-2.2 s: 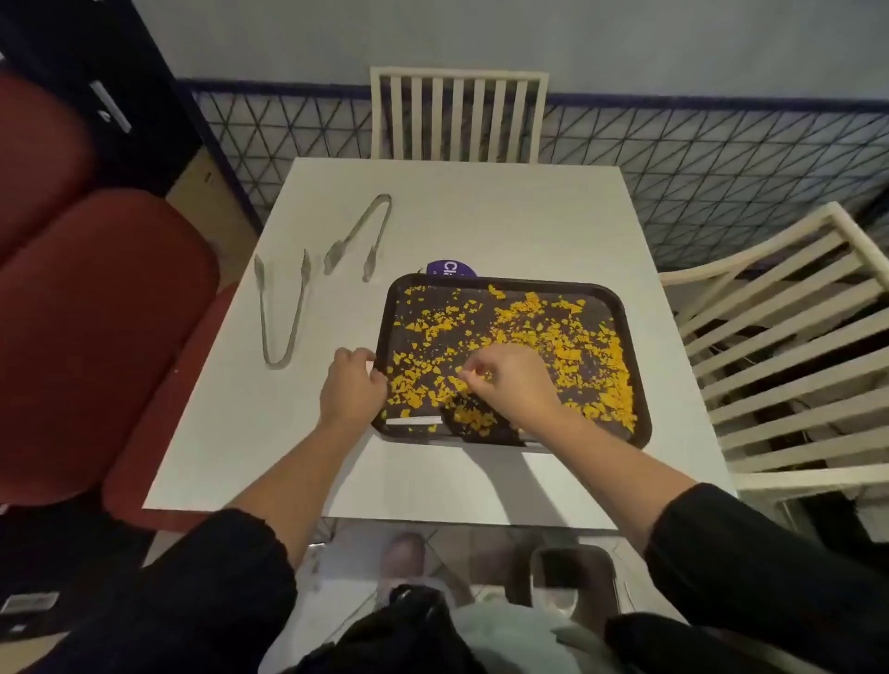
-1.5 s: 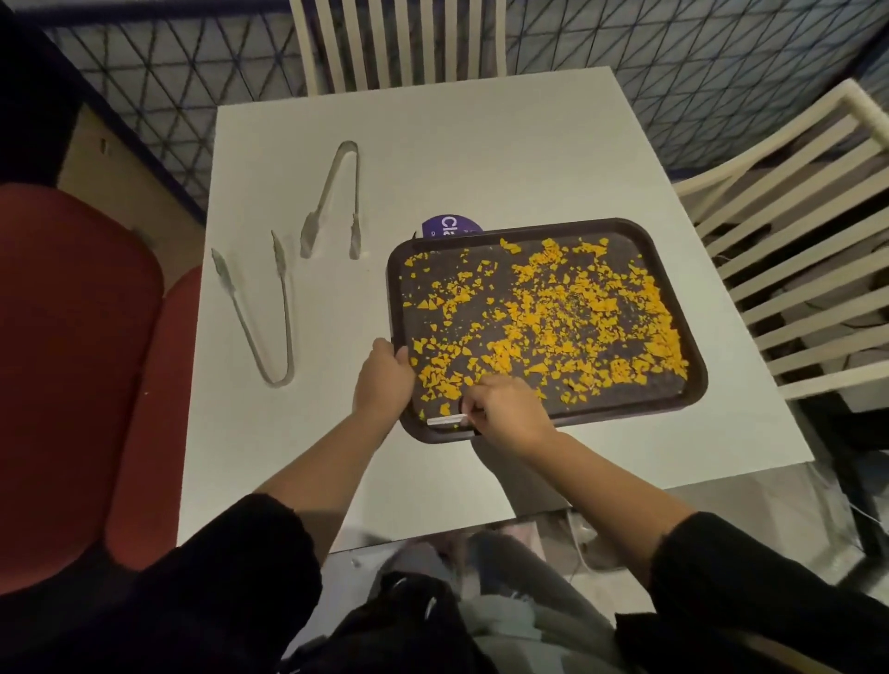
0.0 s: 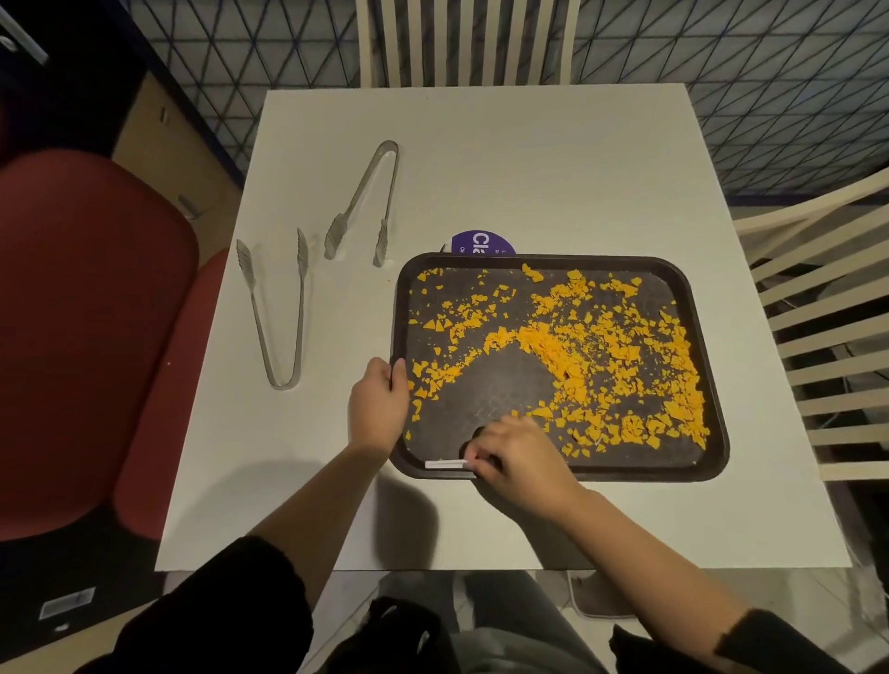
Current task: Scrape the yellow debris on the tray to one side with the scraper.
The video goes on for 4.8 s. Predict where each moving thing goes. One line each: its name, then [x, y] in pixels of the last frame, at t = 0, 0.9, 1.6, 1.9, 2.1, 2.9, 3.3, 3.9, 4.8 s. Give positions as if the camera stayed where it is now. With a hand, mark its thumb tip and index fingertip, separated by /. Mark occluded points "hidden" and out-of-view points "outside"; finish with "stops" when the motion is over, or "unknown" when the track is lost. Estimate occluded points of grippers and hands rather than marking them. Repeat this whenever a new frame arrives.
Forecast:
small white scraper: [449, 464] [459, 346] [447, 455] [452, 465] [466, 436] [442, 451] [471, 338] [426, 323] [423, 294]
yellow debris flakes: [576, 356] [587, 360] [583, 356] [583, 358] [584, 359] [587, 360] [599, 353] [589, 353] [590, 342]
left hand: [398, 360]/[396, 380] [391, 361]/[394, 387] [392, 363]/[394, 388] [392, 363]/[395, 386] [391, 362]/[394, 383] [393, 366]/[394, 384] [397, 367]/[393, 386] [398, 365]/[398, 391] [402, 334]/[395, 349]
right hand: [466, 464]/[469, 464] [475, 349]/[477, 351] [468, 453]/[466, 456] [474, 458]/[475, 464] [488, 446]/[490, 447] [460, 446]/[464, 449] [487, 340]/[487, 339] [445, 321]/[446, 324] [432, 302]/[434, 297]

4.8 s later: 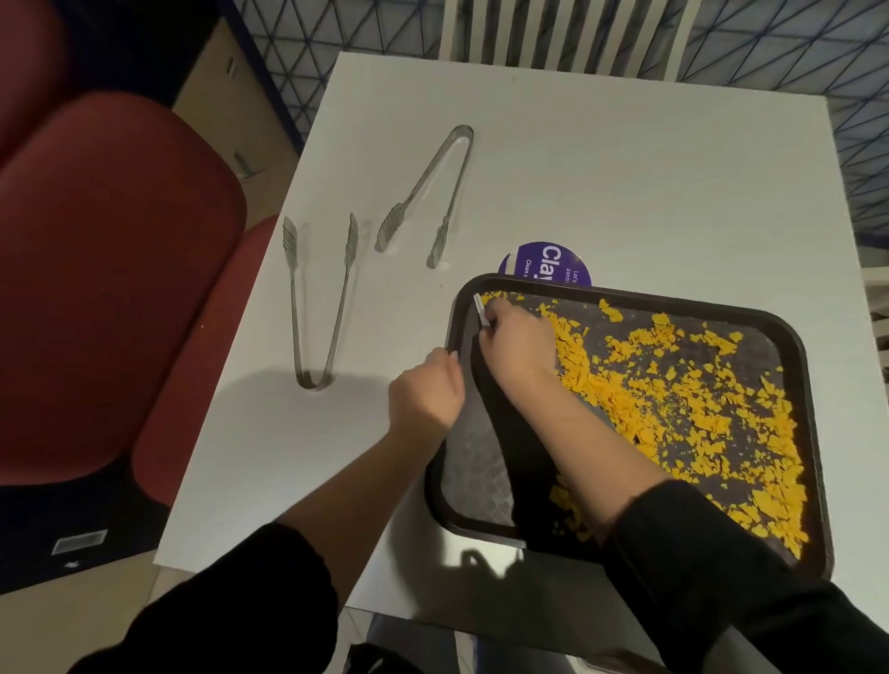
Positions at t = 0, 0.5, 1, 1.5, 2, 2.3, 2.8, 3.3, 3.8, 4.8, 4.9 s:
small white scraper: [482, 311] [551, 308] [499, 301] [517, 301] [616, 329] [500, 381] [626, 356] [550, 512] [560, 508] [566, 475] [585, 440]
yellow debris flakes: [672, 402] [691, 401] [681, 402] [685, 404] [706, 419] [689, 416] [718, 423] [705, 429] [704, 429] [715, 423] [711, 420]
right hand: [489, 320]/[491, 313] [555, 317]/[559, 315] [500, 309]/[507, 305] [531, 310]/[529, 308] [618, 346]/[620, 347] [510, 413]/[514, 415] [642, 378]/[641, 391] [577, 519]/[564, 512] [593, 529]/[577, 511] [594, 494]/[580, 479] [609, 465]/[600, 448]

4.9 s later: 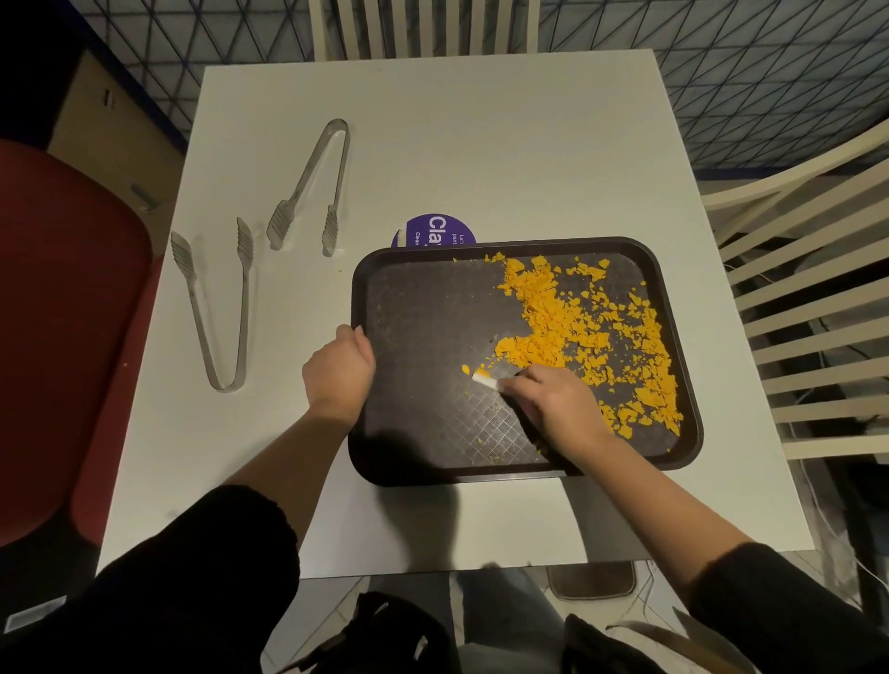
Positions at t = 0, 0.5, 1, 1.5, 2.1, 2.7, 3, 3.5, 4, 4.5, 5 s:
small white scraper: [488, 381] [470, 460] [476, 350] [535, 403] [546, 407] [486, 432] [509, 373] [492, 371] [531, 339] [559, 437] [587, 430]
yellow debris flakes: [583, 338] [579, 341] [591, 330] [586, 331] [589, 330] [594, 331] [588, 330] [592, 330] [592, 319] [594, 328] [594, 327]
left hand: [356, 329]/[346, 344] [355, 330]/[345, 344] [355, 329]/[345, 345] [354, 329]/[343, 344] [355, 329]/[343, 345] [357, 329]/[344, 344] [355, 328]/[344, 346] [355, 329]/[343, 346] [355, 329]/[345, 346] [404, 321]/[384, 300] [506, 395]/[473, 312]
right hand: [510, 397]/[502, 384] [486, 457]/[481, 456] [497, 358]/[499, 363] [556, 413]/[552, 409] [564, 414]/[562, 411] [506, 436]/[506, 437] [528, 377]/[528, 381] [513, 375]/[511, 377] [549, 350]/[546, 347] [582, 446]/[579, 444] [612, 441]/[606, 437]

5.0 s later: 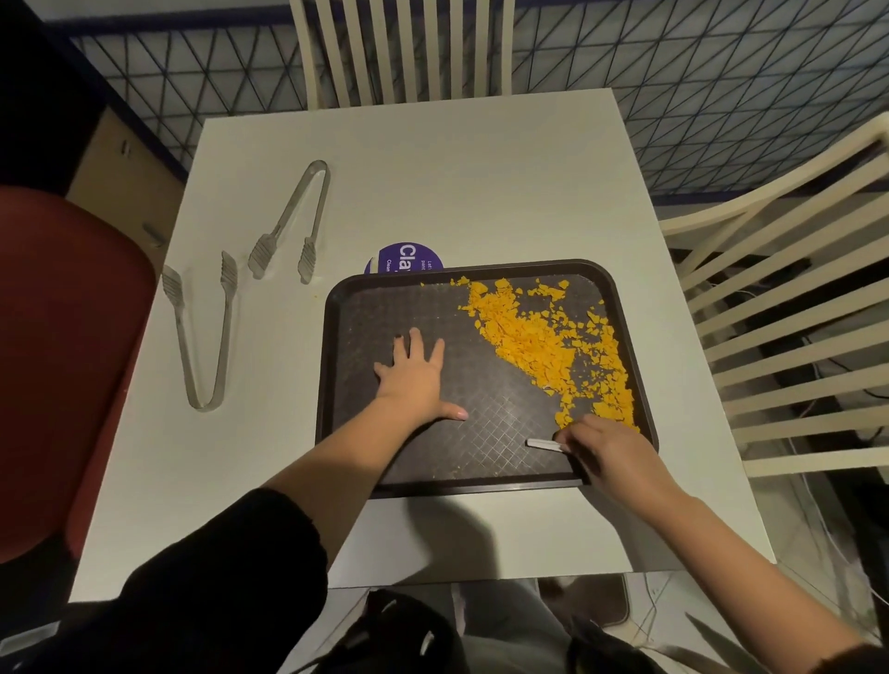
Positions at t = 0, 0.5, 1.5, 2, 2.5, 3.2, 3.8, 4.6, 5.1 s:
small white scraper: [546, 445] [553, 414] [573, 460] [593, 465] [596, 436] [579, 412] [579, 361] [542, 372] [481, 385]
yellow debris flakes: [550, 345] [545, 340] [546, 341] [546, 341] [546, 340] [540, 335] [532, 331] [537, 328] [539, 325]
left hand: [467, 412]/[437, 334] [466, 413]/[437, 334] [468, 413]/[438, 334] [468, 412]/[439, 334] [469, 412]/[439, 334] [468, 413]/[438, 335] [468, 413]/[438, 335] [468, 412]/[440, 334] [447, 394]/[427, 319]
right hand: [571, 455]/[563, 451] [575, 421]/[568, 416] [614, 487]/[592, 465] [632, 478]/[611, 458] [634, 449]/[621, 438] [613, 423]/[606, 415] [609, 365]/[600, 364] [577, 387]/[565, 380] [506, 394]/[506, 394]

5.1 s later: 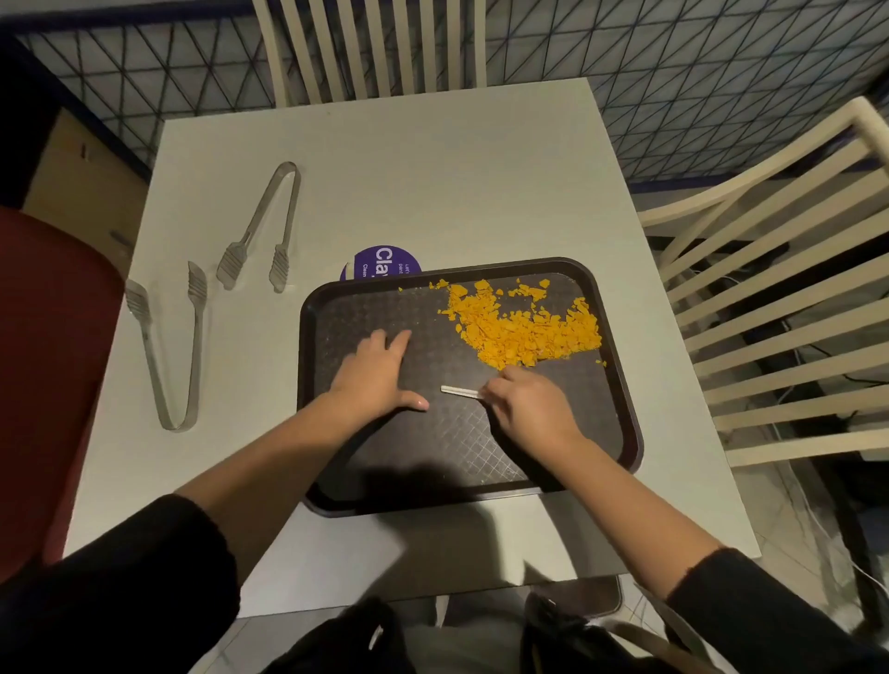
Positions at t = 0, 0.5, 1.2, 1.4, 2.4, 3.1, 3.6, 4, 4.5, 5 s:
small white scraper: [463, 392] [462, 349] [435, 341] [371, 356] [403, 299] [402, 319] [479, 294] [439, 333] [490, 309] [476, 352]
yellow debris flakes: [520, 328] [518, 320] [520, 322] [518, 322] [524, 325] [523, 322] [547, 318] [533, 322] [540, 308] [536, 318]
left hand: [429, 402]/[405, 326] [365, 403]/[345, 315] stops
right hand: [488, 400]/[489, 399] [487, 360]/[485, 359] [457, 359]/[455, 357] [390, 367]/[394, 367] [424, 302]/[424, 305] [423, 330]/[422, 329] [494, 312]/[495, 313] [464, 354]/[463, 356] [514, 336]/[515, 338] [506, 374]/[494, 358]

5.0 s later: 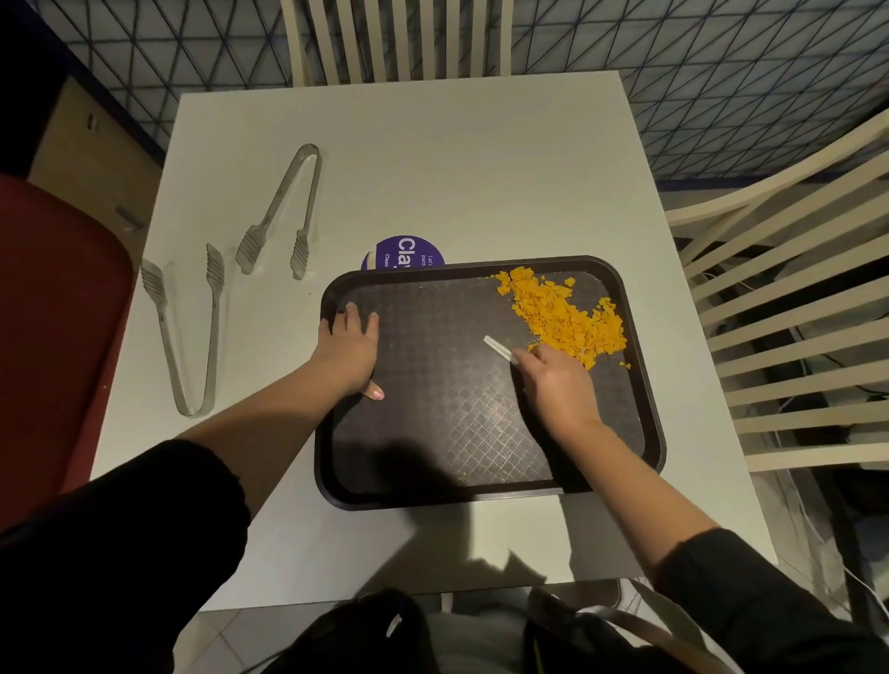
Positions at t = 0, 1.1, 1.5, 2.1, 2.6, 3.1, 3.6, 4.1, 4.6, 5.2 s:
small white scraper: [500, 349] [544, 354] [557, 338] [581, 355] [560, 357] [553, 326] [473, 285] [534, 290] [514, 301] [503, 285]
yellow debris flakes: [564, 317] [562, 315] [558, 307] [561, 312] [561, 310] [556, 301] [569, 306] [584, 297] [574, 303] [578, 305]
left hand: [380, 392]/[371, 309] [460, 397]/[453, 307] [459, 396]/[453, 305] [459, 394]/[468, 299] [458, 394]/[466, 301] [458, 395]/[458, 300] [421, 375]/[421, 289] stops
right hand: [530, 372]/[518, 356] [569, 366]/[566, 366] [582, 347]/[576, 344] [613, 369]/[602, 360] [593, 367]/[583, 359] [582, 348]/[575, 346] [494, 291]/[490, 294] [556, 302]/[549, 304] [535, 317]/[527, 312] [528, 303]/[519, 295]

